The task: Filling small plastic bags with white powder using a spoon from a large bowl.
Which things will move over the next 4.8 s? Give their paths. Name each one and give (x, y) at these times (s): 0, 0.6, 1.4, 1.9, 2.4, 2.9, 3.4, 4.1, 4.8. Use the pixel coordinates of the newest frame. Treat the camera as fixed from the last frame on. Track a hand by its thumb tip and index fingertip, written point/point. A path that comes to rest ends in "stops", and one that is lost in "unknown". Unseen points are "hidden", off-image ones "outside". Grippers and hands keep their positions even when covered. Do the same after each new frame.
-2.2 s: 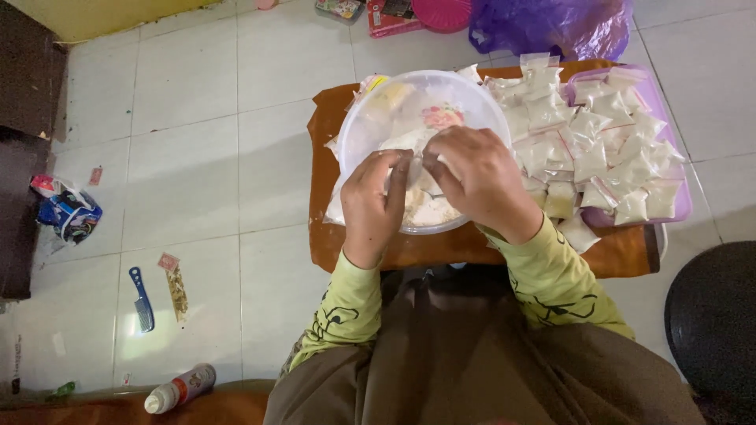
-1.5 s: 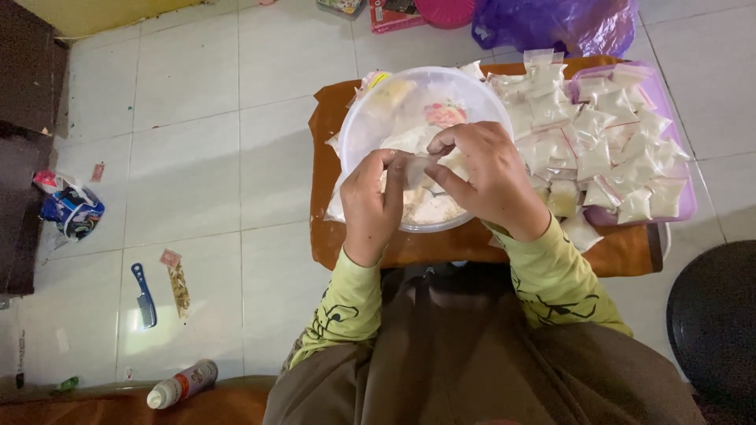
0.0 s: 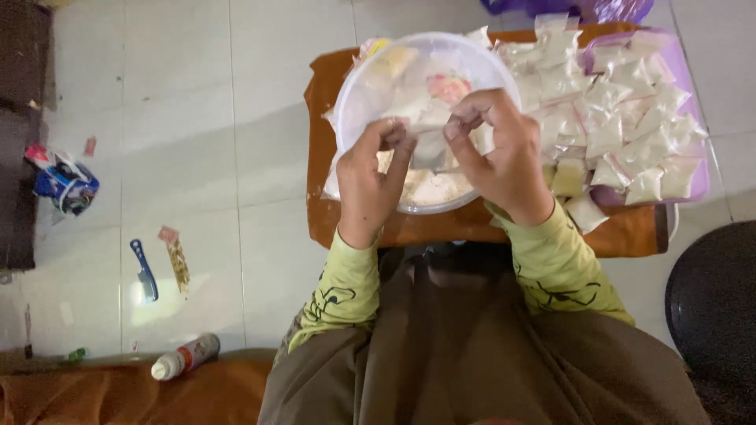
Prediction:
small clear zip bag of white powder: (428, 146) (420, 148) (421, 141) (392, 145) (384, 154) (386, 153) (388, 151) (396, 146) (401, 147)
long metal spoon: hidden hidden hidden hidden (446, 172) (432, 157) (435, 141) (540, 99) (552, 89)
left hand: (412, 137)/(403, 121) (439, 163)/(415, 122) (431, 159)/(410, 123) (413, 157)/(390, 120) (423, 170)/(391, 126) (425, 168)/(394, 131) (423, 163)/(396, 132) (434, 163)/(399, 131) (436, 163)/(402, 131)
right hand: (452, 121)/(456, 114) (437, 154)/(442, 151) (429, 155)/(438, 150) (457, 152)/(459, 125) (474, 161)/(464, 153) (435, 149)/(445, 151) (439, 124)/(443, 131) (582, 74)/(568, 80) (608, 62)/(591, 60)

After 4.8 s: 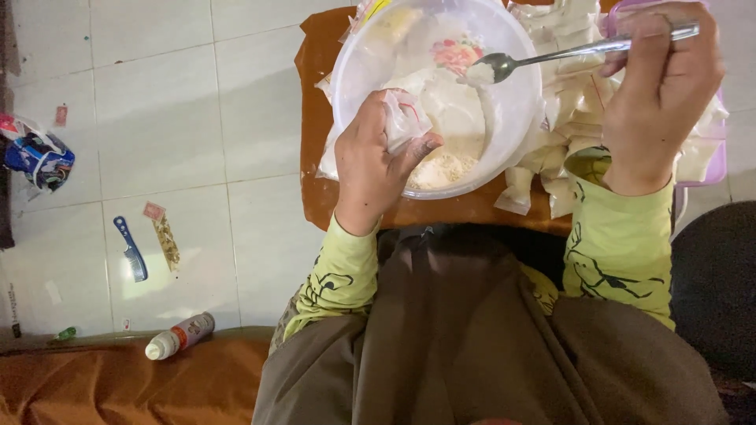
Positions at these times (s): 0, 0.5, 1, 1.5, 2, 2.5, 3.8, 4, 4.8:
long metal spoon: (579, 51) (579, 60) (482, 141) (462, 83) (454, 108) (567, 48) (586, 34) (591, 36) (533, 88)
left hand: (443, 138)/(406, 101) (448, 134)/(403, 98) (445, 128)/(401, 110) (436, 130)/(398, 114) (443, 133)/(399, 116) (441, 129)/(399, 105) (444, 131)/(397, 106) (445, 131)/(400, 102) (449, 132)/(401, 100)
right hand: (650, 17)/(629, 15) (691, 24)/(664, 18) (543, 152)/(531, 163) (470, 70)/(463, 74) (458, 95)/(460, 95) (618, 10)/(606, 14) (660, 4)/(654, 5) (685, 5)/(671, 3) (592, 70)/(581, 72)

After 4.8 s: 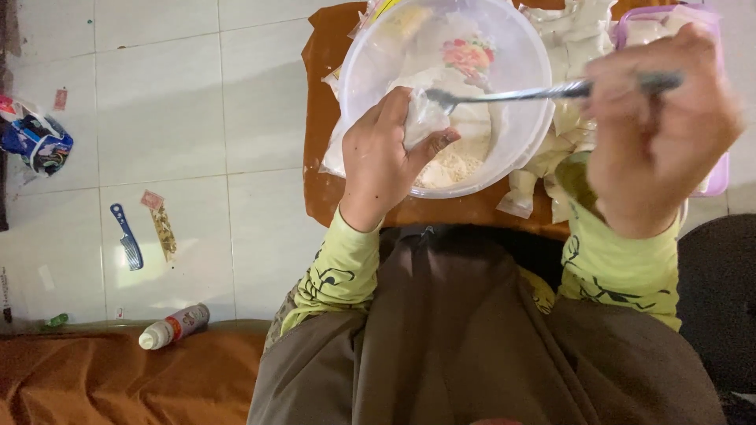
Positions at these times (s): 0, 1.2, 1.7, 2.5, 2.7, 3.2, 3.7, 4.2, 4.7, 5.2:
small clear zip bag of white powder: (424, 118) (412, 118) (413, 117) (442, 120) (441, 118) (441, 113) (440, 121) (436, 121) (441, 133) (442, 125)
long metal spoon: (549, 91) hidden hidden (457, 156) stops
left hand: (461, 132)/(413, 97) (453, 127)/(411, 102) (453, 121)/(410, 97) (423, 109)/(431, 103) (420, 108)/(431, 109) (415, 101)/(424, 106) (415, 101)/(422, 110) (412, 103)/(417, 109) (441, 120)/(434, 107) (433, 116)/(419, 96)
right hand: (612, 75)/(600, 77) (476, 132)/(475, 139) (456, 120)/(444, 101) (467, 95)/(459, 100) (457, 94)/(452, 100) (464, 86)/(456, 93) (455, 105)/(460, 86) (461, 101)/(464, 64) (452, 113)/(455, 83) (458, 107)/(474, 91)

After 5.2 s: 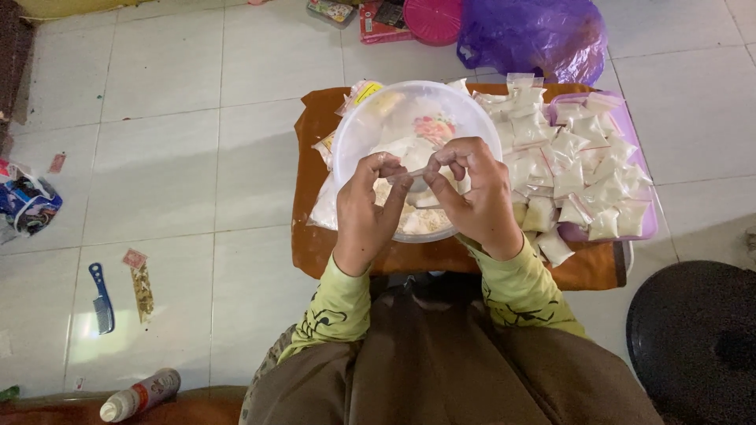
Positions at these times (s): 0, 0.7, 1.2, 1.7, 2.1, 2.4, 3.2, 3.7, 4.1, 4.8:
small clear zip bag of white powder: (416, 183) (412, 180) (413, 192) (410, 189) (408, 186) (408, 182) (407, 186) (408, 188) (411, 192) (570, 174)
left hand: (408, 176)/(397, 160) (396, 170)/(384, 166) (406, 181)/(395, 180) (398, 178)/(381, 194) (392, 175)/(374, 194) (387, 173)/(369, 194) (395, 174)/(380, 189) (397, 179)/(374, 194) (393, 177)/(371, 192) (395, 182)/(379, 182)
right hand: (428, 170)/(439, 157) (431, 170)/(434, 149) (417, 182)/(415, 159) (415, 177)/(415, 166) (420, 175)/(422, 163) (426, 169)/(429, 159) (417, 175)/(412, 166) (414, 176)/(410, 161) (429, 172)/(419, 175) (589, 149)/(577, 143)

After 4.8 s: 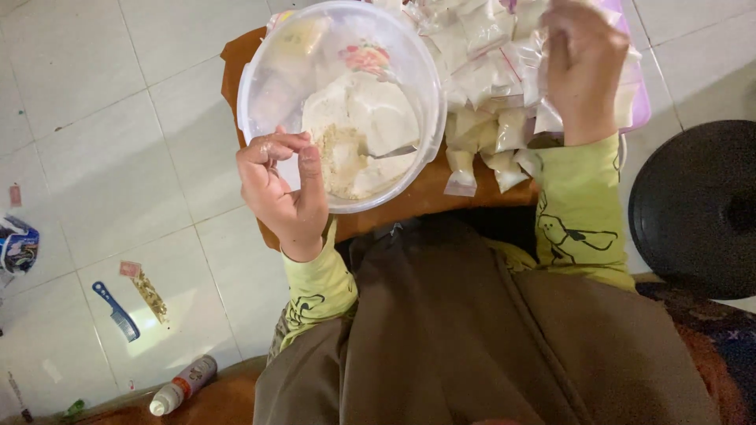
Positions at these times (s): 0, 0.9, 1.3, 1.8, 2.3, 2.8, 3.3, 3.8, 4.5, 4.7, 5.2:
long metal spoon: (391, 152) hidden hidden (333, 166) (332, 173) (325, 176) (321, 179) (298, 216) stops
small empty clear zip bag: hidden hidden hidden hidden hidden (277, 175) (215, 170) (296, 127) (326, 90) (338, 81) (343, 133)
left hand: (311, 146)/(287, 154) (297, 146)/(286, 161) (258, 166)/(254, 177) (260, 162)/(247, 154) (264, 178)/(269, 164) (288, 185)/(279, 185) (207, 178)/(201, 172) (286, 140)/(275, 130) (284, 97)/(263, 80) (271, 117)/(254, 110) (383, 154)/(338, 103)
right hand: (556, 23)/(539, 20) (340, 145)/(328, 147) (333, 150)/(344, 150) (340, 129)/(360, 138) (346, 134)/(362, 140) (347, 131)/(361, 138) (348, 127)/(362, 137) (325, 129)/(318, 70) (371, 80)/(367, 42) (364, 91)/(368, 51) (365, 142)/(362, 98)

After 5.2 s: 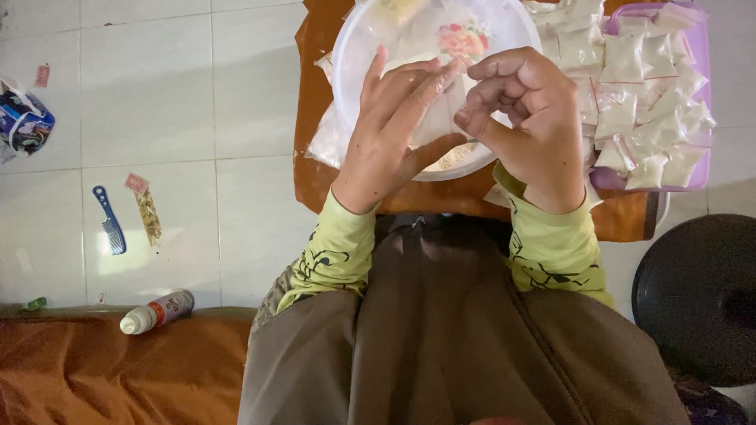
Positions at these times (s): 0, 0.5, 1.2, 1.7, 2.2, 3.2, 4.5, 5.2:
left hand: (466, 138)/(456, 71) (467, 132)/(453, 69) (466, 141)/(453, 68) (469, 151)/(459, 77) (466, 136)/(444, 73) (433, 115)/(420, 108) (458, 120)/(447, 69) (445, 133)/(439, 90)
right hand: (459, 119)/(475, 75) (479, 102)/(483, 65) (474, 97)/(491, 56) (466, 100)/(489, 52) (475, 109)/(484, 65) (456, 100)/(480, 105) (484, 153)/(452, 123) (464, 158)/(450, 140)

